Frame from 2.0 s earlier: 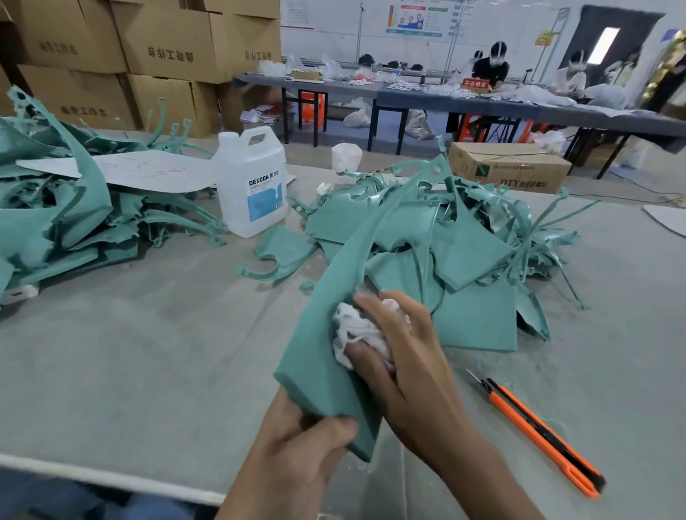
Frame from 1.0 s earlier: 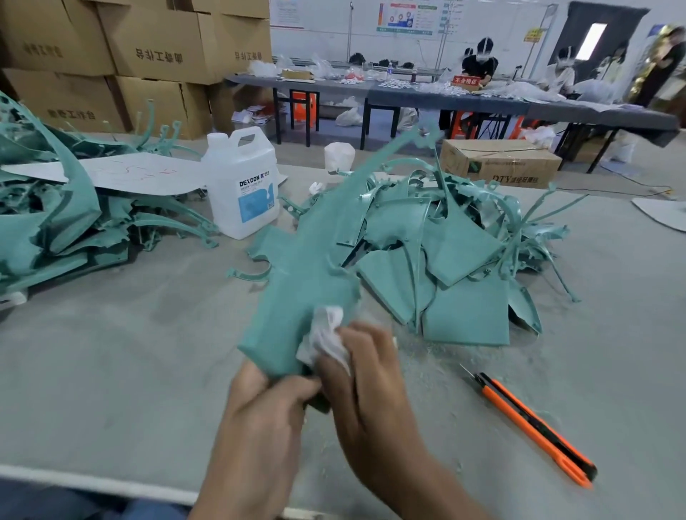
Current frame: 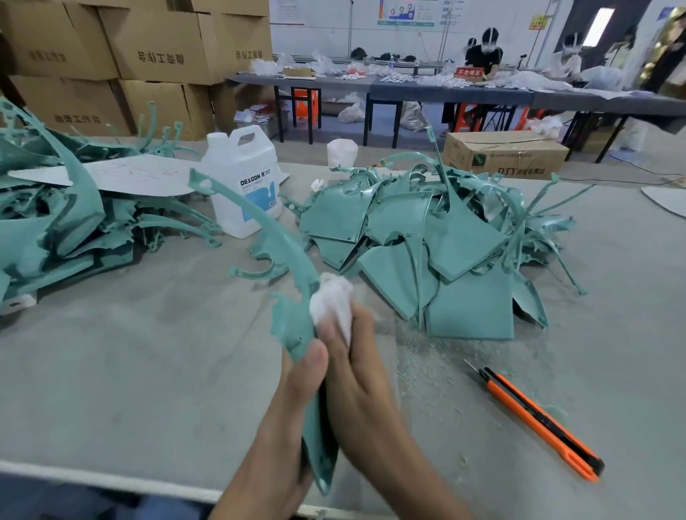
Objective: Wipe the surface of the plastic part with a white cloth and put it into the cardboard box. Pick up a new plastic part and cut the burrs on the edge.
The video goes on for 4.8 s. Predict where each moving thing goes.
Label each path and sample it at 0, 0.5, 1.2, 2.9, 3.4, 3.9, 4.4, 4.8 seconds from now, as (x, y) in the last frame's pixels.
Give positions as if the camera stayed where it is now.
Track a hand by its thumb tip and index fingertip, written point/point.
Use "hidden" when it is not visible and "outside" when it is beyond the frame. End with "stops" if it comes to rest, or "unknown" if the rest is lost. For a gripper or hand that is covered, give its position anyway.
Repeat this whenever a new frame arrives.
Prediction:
green plastic part with curved arm: (302, 348) (340, 358) hidden hidden hidden hidden hidden hidden
white cloth: (332, 303) (376, 281) hidden hidden hidden hidden (640, 385) (640, 385)
orange utility knife: (539, 421) (539, 421) hidden hidden (502, 397) stops
green plastic part with curved arm: (399, 218) (399, 218) (399, 218) (399, 218) (399, 218) (399, 218) (399, 218) (346, 192)
green plastic part with hooked arm: (270, 247) (270, 247) (270, 247) (270, 247) (270, 247) (275, 240) (282, 258) (282, 258)
left hand: (345, 379)/(355, 331) (381, 414)/(387, 355) unknown
right hand: (321, 320)/(313, 307) (383, 294)/(375, 303) unknown

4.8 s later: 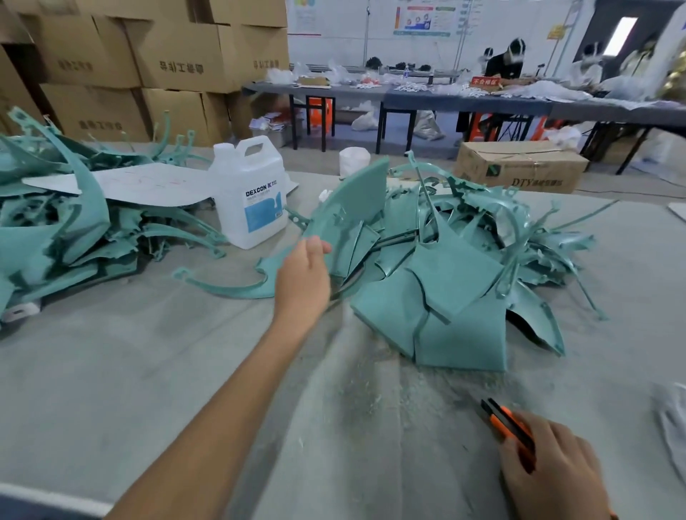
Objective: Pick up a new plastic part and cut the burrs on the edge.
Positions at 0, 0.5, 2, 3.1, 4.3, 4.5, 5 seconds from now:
orange utility knife: (514, 432) (534, 433) (364, 444) (344, 411) (368, 383) (357, 388) (377, 367)
green plastic part with curved arm: (349, 209) (319, 389) (303, 380) (305, 379) (305, 378) (302, 381) (307, 375)
left hand: (310, 237)/(329, 251) (222, 319)/(212, 324) (313, 343)/(288, 345) (301, 379)/(286, 382) (297, 378)/(280, 380) (298, 375)/(274, 387) (301, 378)/(283, 388)
right hand: (515, 459)/(517, 427) (526, 448)/(539, 428) (356, 449)/(347, 432) (333, 405)/(332, 385) (362, 408)/(361, 376) (356, 418)/(353, 385) (375, 397)/(370, 370)

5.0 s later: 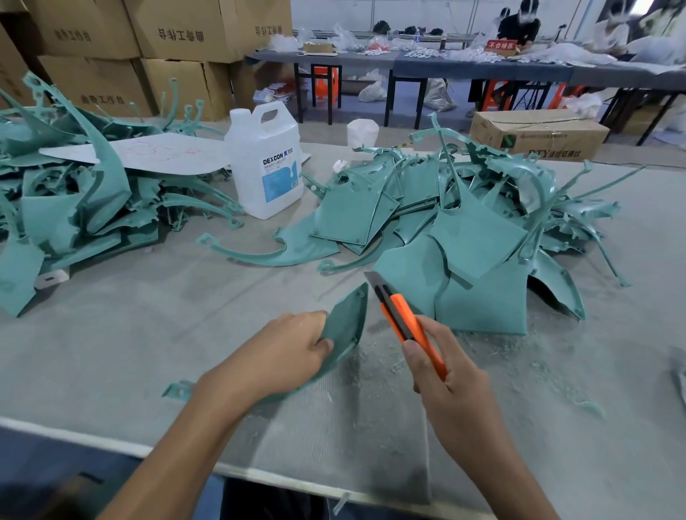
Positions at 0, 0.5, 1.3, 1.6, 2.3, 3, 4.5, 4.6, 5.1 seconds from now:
orange utility knife: (407, 324) (400, 343) (388, 333) (416, 321) (462, 334) (375, 356) (363, 350) (361, 351) (378, 358)
green plastic part with curved arm: (340, 330) (325, 336) (323, 341) (326, 341) (376, 366) (351, 370) (342, 368) (342, 370) (351, 380)
left hand: (330, 336)/(313, 345) (312, 359)/(308, 352) (318, 358)/(309, 374) (317, 362)/(310, 371) (312, 336)/(340, 340) (337, 382)/(322, 373) (336, 382)/(321, 378) (337, 382)/(321, 379) (328, 362)/(314, 344)
right hand: (406, 351)/(400, 327) (401, 376)/(392, 345) (384, 353)/(380, 310) (409, 341)/(407, 308) (410, 363)/(424, 333) (375, 374)/(385, 385) (363, 358)/(362, 347) (361, 361)/(362, 352) (377, 372)/(376, 363)

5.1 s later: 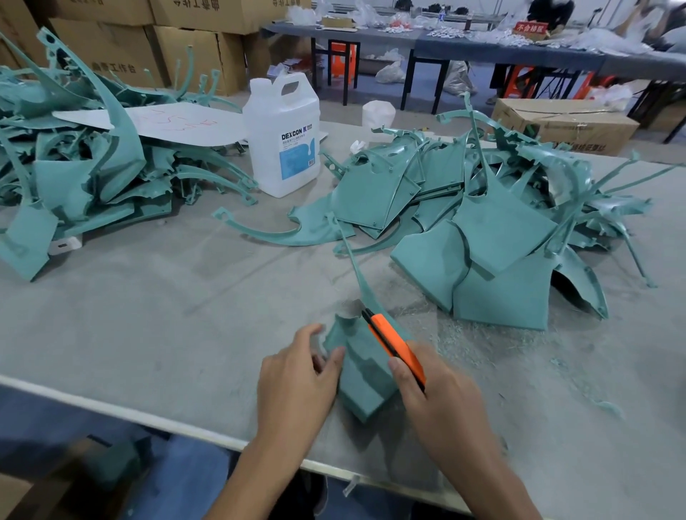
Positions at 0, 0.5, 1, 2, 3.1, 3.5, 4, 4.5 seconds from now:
orange utility knife: (394, 345) (378, 351) (391, 339) (408, 349) (380, 353) (394, 329) (375, 341) (411, 311)
green plastic part with curved arm: (364, 365) (365, 364) (367, 363) (370, 375) (304, 381) (303, 379) (300, 376) (299, 374)
left hand: (343, 345)/(328, 326) (336, 332)/(323, 348) (335, 331)/(324, 347) (334, 339)/(328, 350) (356, 372)/(307, 306) (353, 376)/(308, 305) stops
right hand: (394, 358)/(392, 350) (380, 360)/(380, 361) (390, 348)/(394, 352) (411, 360)/(408, 354) (380, 368)/(373, 327) (394, 340)/(385, 307) (378, 347)/(360, 309) (414, 315)/(398, 291)

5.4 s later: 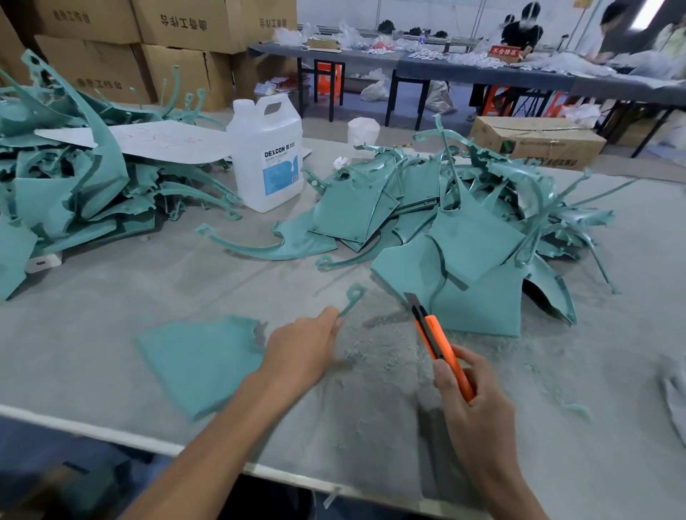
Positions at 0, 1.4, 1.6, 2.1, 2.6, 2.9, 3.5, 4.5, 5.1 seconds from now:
orange utility knife: (439, 345) (390, 356) (386, 361) (393, 347) (402, 351) (416, 347) (422, 345) (339, 363) (421, 260)
green plastic part with curved arm: (209, 359) (236, 310) (235, 310) (217, 328) (208, 327) (213, 339) (237, 313) (286, 338) (206, 339)
left hand: (340, 315)/(329, 324) (320, 340)/(327, 338) (326, 339)/(330, 337) (319, 343)/(328, 340) (338, 331)/(329, 334) (327, 316)/(311, 306) (229, 336)/(233, 314) (304, 336)/(282, 369) (181, 350)/(212, 301)
right hand: (438, 368)/(441, 350) (391, 375)/(392, 345) (389, 381)/(389, 350) (397, 351)/(390, 330) (407, 357)/(402, 338) (418, 357)/(418, 337) (425, 357)/(421, 348) (349, 396)/(338, 355) (428, 271)/(412, 269)

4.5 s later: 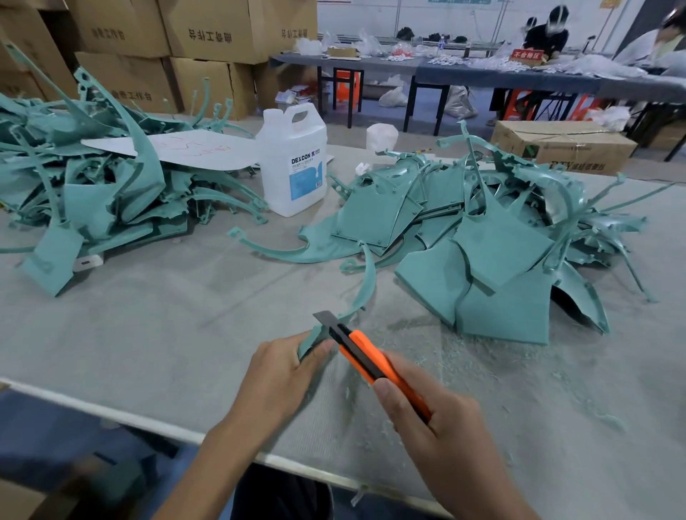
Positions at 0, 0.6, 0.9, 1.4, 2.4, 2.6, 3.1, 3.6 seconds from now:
orange utility knife: (371, 362) (451, 264) (470, 270) (388, 321) (455, 297) (422, 311) (422, 311) (449, 294)
green plastic part with curved arm: (316, 338) (251, 334) (276, 309) (312, 302) (304, 320) (343, 341) (349, 331) (360, 317)
left hand: (334, 336)/(312, 367) (231, 343)/(255, 299) (280, 321)/(289, 297) (325, 304)/(313, 325) (286, 316)/(307, 305) (326, 340)/(354, 327) (341, 353)/(351, 318) (344, 318)/(346, 294)
right hand: (382, 394)/(370, 355) (458, 275)/(442, 273) (472, 281)/(460, 274) (396, 354)/(378, 314) (450, 309)/(445, 333) (409, 346)/(415, 342) (398, 338)/(410, 338) (416, 318)/(422, 311)

